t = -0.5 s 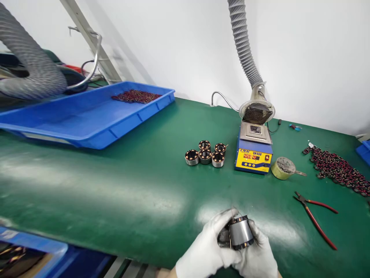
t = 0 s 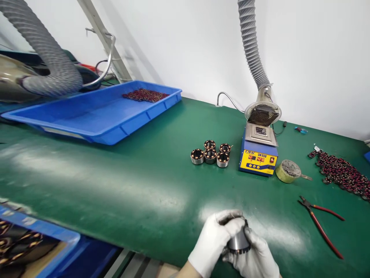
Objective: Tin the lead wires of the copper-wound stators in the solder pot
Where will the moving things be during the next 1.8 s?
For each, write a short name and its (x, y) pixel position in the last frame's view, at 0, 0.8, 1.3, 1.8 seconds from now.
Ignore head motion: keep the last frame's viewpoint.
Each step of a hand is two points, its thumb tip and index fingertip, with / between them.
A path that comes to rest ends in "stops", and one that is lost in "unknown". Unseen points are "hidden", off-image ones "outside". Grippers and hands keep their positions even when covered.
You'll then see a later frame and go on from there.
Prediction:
left hand: (238, 215)/(236, 210) (232, 213)/(232, 212) (233, 211)/(234, 207) (236, 213)/(235, 205)
right hand: (246, 233)/(231, 228) (223, 237)/(237, 223) stops

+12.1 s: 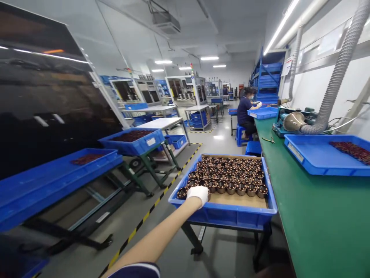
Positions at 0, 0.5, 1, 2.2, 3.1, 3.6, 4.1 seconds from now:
left hand: (211, 195)/(206, 194) outside/(364, 268) outside unknown

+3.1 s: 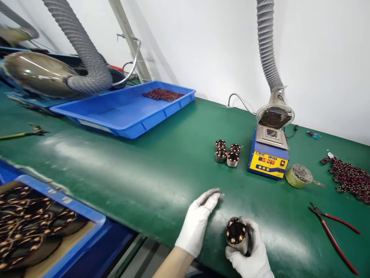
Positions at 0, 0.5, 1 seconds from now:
left hand: (221, 199)/(221, 192) (229, 204)/(227, 196) (237, 220)/(233, 203)
right hand: (226, 249)/(237, 223) (224, 240)/(237, 225) (224, 241)/(238, 220)

